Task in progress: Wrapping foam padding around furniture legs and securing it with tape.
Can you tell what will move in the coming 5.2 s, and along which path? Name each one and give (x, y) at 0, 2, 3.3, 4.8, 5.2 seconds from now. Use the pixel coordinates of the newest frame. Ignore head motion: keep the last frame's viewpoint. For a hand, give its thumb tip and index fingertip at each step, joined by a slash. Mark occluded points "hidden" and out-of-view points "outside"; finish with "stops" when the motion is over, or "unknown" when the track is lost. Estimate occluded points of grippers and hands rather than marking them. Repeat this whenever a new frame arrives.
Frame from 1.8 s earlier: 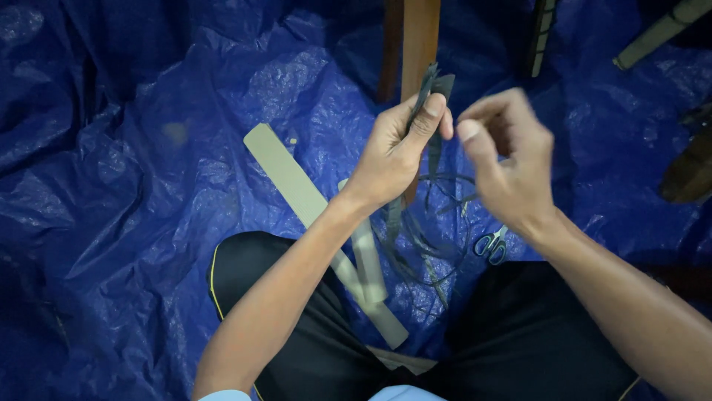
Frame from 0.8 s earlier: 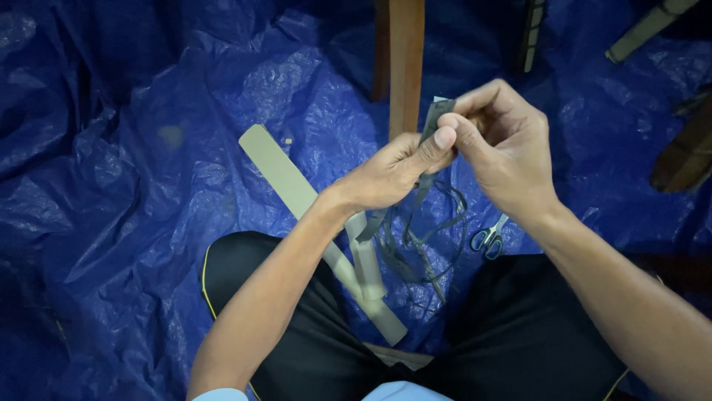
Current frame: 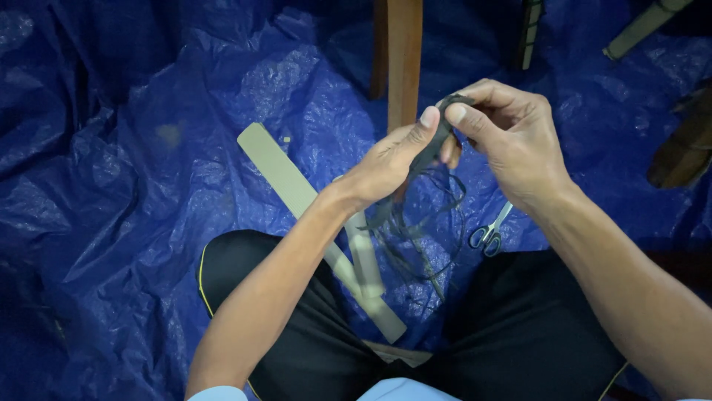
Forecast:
dark grey plastic tape strips: (436, 134) (320, 90) (414, 88) (356, 57) (374, 101)
scissors with black and teal handles: (491, 232) (491, 232) (491, 232) (407, 154) (397, 150)
left hand: (426, 111)/(442, 165) (153, 4)/(140, 16) (404, 95)/(393, 101) (344, 66)/(357, 67) (362, 105)/(372, 108)
right hand: (451, 110)/(443, 111) (424, 119)/(440, 155) (530, 149)/(530, 153) (394, 210)/(397, 171) (390, 207)/(393, 178)

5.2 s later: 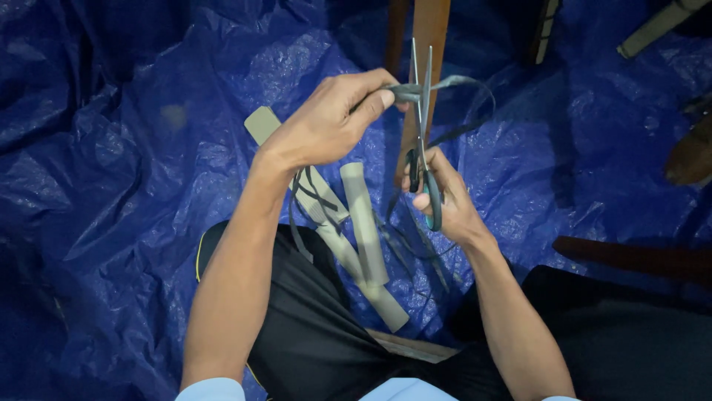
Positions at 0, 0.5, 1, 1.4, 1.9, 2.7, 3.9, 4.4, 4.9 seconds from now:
dark grey plastic tape strips: (403, 92) (409, 105) (412, 109) (415, 116) (413, 120) (334, 144) (431, 51) (431, 58) (438, 52)
wide dark grey plastic strip: hidden hidden hidden hidden hidden hidden (464, 9) (473, 10) (486, 8)
scissors with black and teal handles: (422, 145) (426, 145) (426, 148) (428, 154) (429, 157) (474, 191) (477, 209) stops
left hand: (391, 96)/(399, 100) (396, 108)/(403, 118) (401, 111)/(408, 126) (406, 116)/(410, 135) (403, 122)/(405, 142) (351, 43)/(364, 67) outside (437, 22)/(434, 29) (437, 32)/(434, 34)
right hand: (412, 203)/(411, 173) (413, 194)/(417, 178) (405, 202)/(417, 181) (411, 202)/(416, 182) (417, 208)/(417, 185) (462, 199)/(476, 209) (459, 46)/(454, 63) (435, 54)/(435, 65) (445, 46)/(445, 57)

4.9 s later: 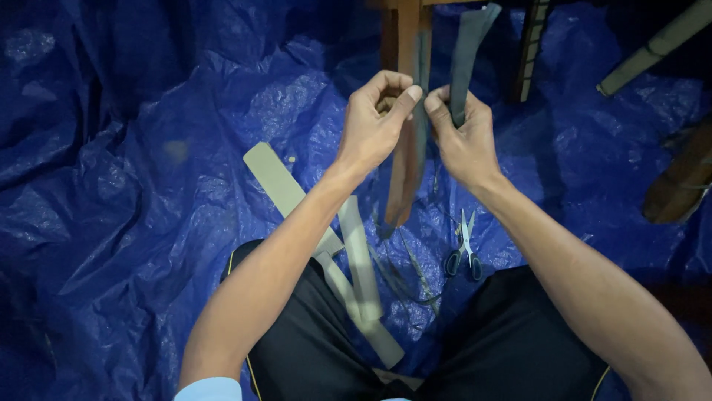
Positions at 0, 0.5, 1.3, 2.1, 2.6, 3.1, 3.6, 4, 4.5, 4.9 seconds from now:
dark grey plastic tape strips: (421, 106) (416, 104) (426, 109) (430, 102) (428, 103) (428, 104) (424, 94) (374, 63) (135, 138) (308, 59)
wide dark grey plastic strip: (462, 69) (465, 71) (484, 77) (482, 78) (474, 79) (468, 79) (485, 81) (564, 82) (669, 100) (574, 91)
left hand: (418, 90)/(416, 91) (413, 102)/(410, 100) (417, 105)/(415, 106) (425, 106)/(424, 96) (424, 108)/(419, 106) (425, 108)/(419, 109) (408, 91)/(407, 87) (227, 39)/(230, 38) (114, 140)/(115, 145) (338, 60)/(343, 54)
right hand: (426, 100)/(427, 110) (427, 106)/(424, 111) (433, 104)/(440, 98) (435, 103)/(440, 108) (431, 106)/(436, 111) (433, 109)/(434, 114) (442, 99)/(438, 104) (531, 69)/(522, 76) (650, 76)/(651, 75) (520, 96)/(534, 101)

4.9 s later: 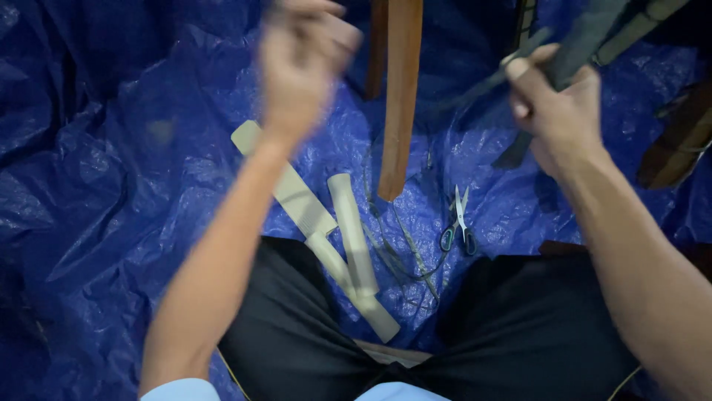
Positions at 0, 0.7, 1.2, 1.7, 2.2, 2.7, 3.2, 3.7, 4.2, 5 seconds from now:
dark grey plastic tape strips: (291, 25) (386, 64) (382, 64) (390, 67) (392, 71) (390, 68) (403, 74) (409, 76) (408, 76) (393, 64)
wide dark grey plastic strip: (573, 53) (467, 56) (453, 49) (489, 47) (499, 51) (492, 50) (506, 51) (504, 48) (496, 51) (505, 41)
left hand: (325, 24)/(330, 19) (416, 48)/(412, 75) (421, 64)/(422, 60) (432, 80)/(428, 78) (431, 72)/(427, 68) (430, 73)/(424, 72) (433, 76)/(423, 76) (437, 77)/(429, 75) (435, 79)/(427, 79) (420, 64)/(419, 63)
right hand: (517, 62)/(531, 66) (467, 67)/(426, 112) (442, 76)/(423, 82) (468, 56)/(461, 68) (454, 70)/(453, 82) (448, 71)/(448, 82) (449, 67)/(462, 71) (449, 70)/(452, 77) (447, 78)/(457, 89) (451, 70)/(455, 82)

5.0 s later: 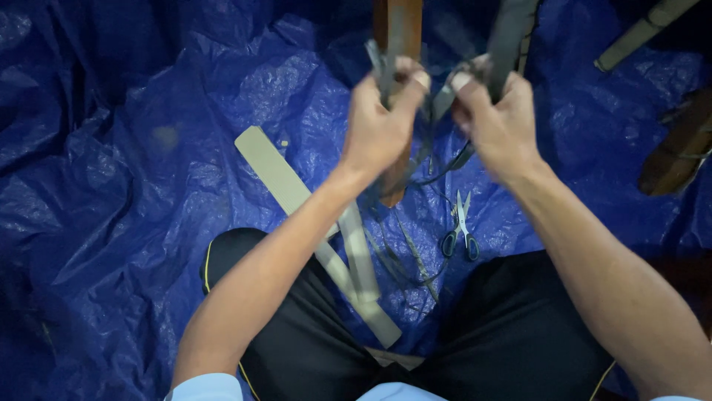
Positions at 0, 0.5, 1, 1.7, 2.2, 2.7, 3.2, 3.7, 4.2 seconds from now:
dark grey plastic tape strips: (395, 76) (180, 61) (88, 107) (447, 95) (406, 68) (394, 57) (401, 61) stops
wide dark grey plastic strip: (506, 53) (654, 48) (708, 61) (516, 54) (491, 52) (501, 48) (482, 75) (481, 74) (466, 93)
left hand: (422, 76)/(421, 75) (148, 44)/(165, 52) (71, 109)/(73, 109) (466, 121)/(441, 102) (435, 66)/(425, 92) (434, 66)/(426, 74) (433, 65)/(428, 68) (435, 70)/(437, 65) (433, 70)/(430, 67)
right hand: (453, 82)/(457, 93) (611, 42)/(612, 48) (684, 41)/(680, 55) (466, 84)/(469, 79) (470, 67)/(465, 84) (481, 58)/(473, 71) (442, 93)/(449, 97) (439, 93)/(442, 94) (440, 102)/(451, 100)

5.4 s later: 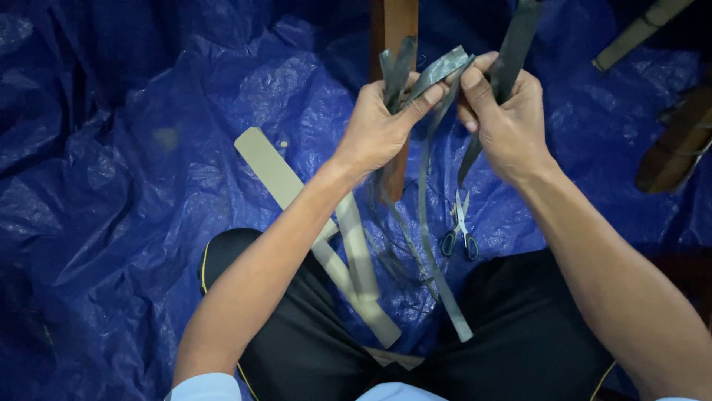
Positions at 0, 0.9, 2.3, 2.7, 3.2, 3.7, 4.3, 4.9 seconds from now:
dark grey plastic tape strips: (414, 87) (415, 87) (402, 72) (396, 74) (400, 73) (415, 85) (402, 78) (402, 79)
wide dark grey plastic strip: (510, 61) (513, 61) (481, 74) (474, 85) (473, 93) (499, 64) (491, 73) (484, 74)
left hand: (438, 91)/(435, 103) (446, 102)/(437, 114) (427, 88)/(424, 84) (425, 87)/(420, 83) (434, 91)/(420, 104) (442, 92)/(414, 111) (432, 87)/(420, 85) (439, 94)/(428, 90)
right hand: (466, 69)/(459, 88) (468, 71)/(464, 90) (442, 92)/(442, 98) (441, 89)/(446, 95) (438, 93)/(446, 93) (457, 78)/(457, 86) (444, 88)/(451, 90) (440, 87)/(446, 89)

